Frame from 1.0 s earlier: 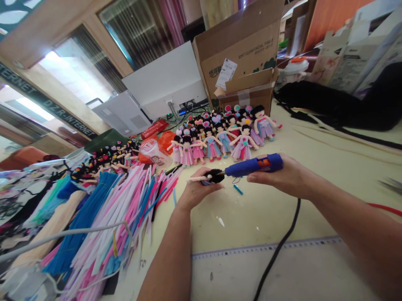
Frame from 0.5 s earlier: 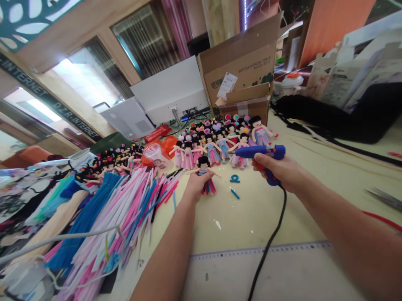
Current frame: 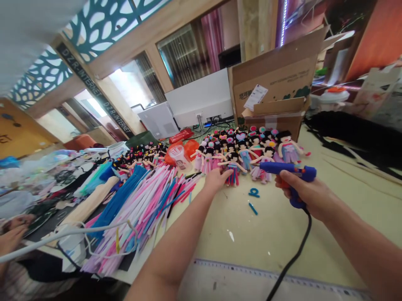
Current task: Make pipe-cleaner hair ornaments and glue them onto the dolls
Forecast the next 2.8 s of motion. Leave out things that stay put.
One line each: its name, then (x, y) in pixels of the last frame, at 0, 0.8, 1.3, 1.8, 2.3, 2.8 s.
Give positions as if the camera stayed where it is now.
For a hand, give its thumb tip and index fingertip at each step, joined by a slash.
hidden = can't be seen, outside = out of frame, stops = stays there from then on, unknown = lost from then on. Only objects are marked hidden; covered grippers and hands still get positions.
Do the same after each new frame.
blue hot glue gun: (291, 171) (291, 172) (290, 171) (286, 169) (296, 163) (284, 163)
long translucent glue stick: hidden hidden hidden hidden (266, 207) (319, 232)
left hand: (233, 169)/(229, 177) (184, 153)/(182, 156) (181, 149)/(181, 150) unknown
right hand: (278, 172)/(280, 182) (277, 171)/(278, 183) (274, 173)/(277, 184) (270, 172)/(276, 184) (278, 169)/(284, 175) (273, 175)/(277, 169)

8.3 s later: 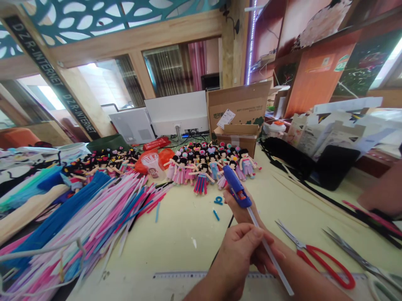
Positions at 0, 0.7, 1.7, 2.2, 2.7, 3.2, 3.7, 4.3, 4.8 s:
blue hot glue gun: (236, 186) (235, 187) (246, 184) (242, 186) (240, 183) (240, 184) (238, 187) stops
doll with blue and pink striped skirt: (202, 179) (202, 179) (202, 179) (203, 179) (200, 178) (196, 193) stops
long translucent glue stick: (270, 251) (269, 252) (305, 201) (297, 202) (292, 198) (290, 188) (286, 185) stops
left hand: (263, 227)/(270, 244) (262, 228)/(269, 242) (212, 202)/(214, 203) (210, 184)/(210, 186) (204, 180)/(201, 176) (200, 199)/(198, 191) (201, 202)/(199, 188) stops
right hand: (223, 192)/(225, 190) (222, 193)/(224, 192) (236, 192)/(239, 197) (236, 193)/(232, 195) (232, 189)/(234, 195) (232, 191)/(231, 195) (230, 191)/(232, 201) stops

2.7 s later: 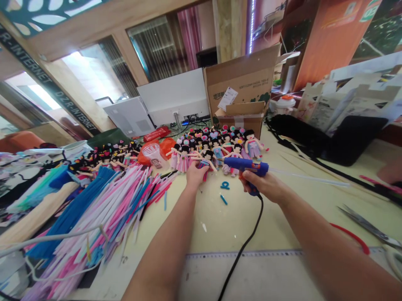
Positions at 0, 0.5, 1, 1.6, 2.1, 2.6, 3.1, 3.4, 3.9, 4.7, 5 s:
doll with blue and pink striped skirt: (204, 165) (202, 180) (200, 181) (201, 182) (201, 181) (201, 181) (202, 180) stops
long translucent glue stick: (309, 177) (307, 167) (304, 164) (302, 165) (302, 164) (303, 165) stops
left hand: (208, 167)/(205, 163) (206, 186)/(203, 178) (206, 188)/(204, 175) (208, 189)/(206, 177) stops
right hand: (239, 173)/(241, 179) (239, 175)/(238, 180) (238, 176)/(239, 186) (237, 176)/(238, 186) (237, 176)/(238, 186) (238, 175)/(237, 187) (238, 174)/(240, 188) (237, 174)/(240, 189) (238, 174)/(241, 189) stops

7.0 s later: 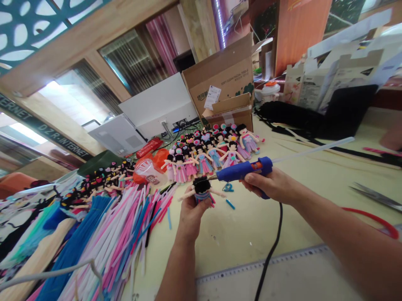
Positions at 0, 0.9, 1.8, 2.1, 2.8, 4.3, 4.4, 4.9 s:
blue hot glue gun: (247, 171) (246, 171) (247, 170) (247, 170) (247, 171) (246, 172) (246, 173) (258, 153)
doll with blue and pink striped skirt: (202, 194) (203, 194) (203, 195) (204, 195) (203, 194) (203, 194) (203, 194) (195, 189)
left hand: (210, 198)/(204, 188) (210, 199)/(204, 189) (212, 200)/(207, 189) (212, 200)/(207, 189) (212, 200)/(207, 190) (212, 199)/(207, 189) (212, 199)/(207, 189) (203, 194)/(198, 185)
right hand: (239, 177)/(249, 189) (238, 179)/(248, 190) (239, 178)/(246, 188) (238, 179)/(247, 189) (239, 179)/(247, 189) (237, 181)/(245, 190) (236, 182)/(247, 189) (251, 159)/(254, 165)

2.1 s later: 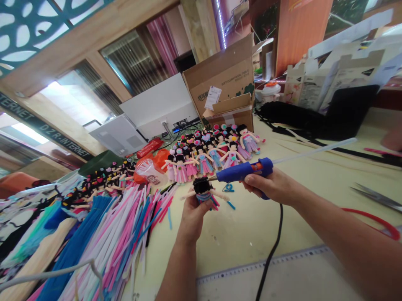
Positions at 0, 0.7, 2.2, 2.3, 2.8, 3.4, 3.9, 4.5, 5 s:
blue hot glue gun: (247, 171) (247, 171) (246, 173) (247, 173) (258, 154) (280, 157) (278, 164) stops
doll with blue and pink striped skirt: (204, 195) (204, 194) (204, 194) (203, 194) (196, 189) (200, 191) (200, 187) (204, 186) (211, 193)
long translucent glue stick: (314, 151) (315, 151) (316, 152) (318, 153) (309, 154) (302, 156) (297, 160) (291, 158) (291, 158)
left hand: (212, 201)/(207, 190) (213, 200)/(208, 190) (213, 200)/(208, 190) (212, 199)/(208, 190) (204, 194)/(199, 186) (206, 196)/(201, 185) (206, 189)/(202, 180) (211, 189)/(207, 181) (212, 187)/(211, 182)
right hand: (239, 179)/(247, 189) (239, 179)/(248, 189) (237, 182)/(246, 190) (237, 182)/(248, 190) (251, 159)/(255, 166) (271, 157)/(278, 166) (275, 171)/(288, 183) (232, 186)/(232, 185) (232, 189)/(232, 189)

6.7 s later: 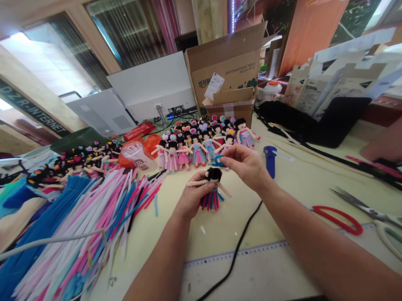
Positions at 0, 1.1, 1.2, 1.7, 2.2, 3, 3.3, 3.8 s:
blue pipe-cleaner loop ornament: (219, 161) (216, 165) (215, 165) (215, 165) (214, 164) (203, 158) (200, 163) (201, 163)
left hand: (217, 185)/(213, 175) (217, 186)/(214, 176) (217, 186)/(214, 176) (218, 186)/(213, 176) (217, 185)/(211, 174) (200, 178)/(192, 164) (206, 181)/(198, 169) (206, 181)/(199, 169)
right hand: (219, 159)/(223, 159) (217, 163)/(221, 166) (217, 163)/(221, 166) (216, 164)/(220, 166) (216, 162)/(216, 162) (206, 176)/(208, 161) (206, 180)/(205, 165) (208, 180)/(205, 168)

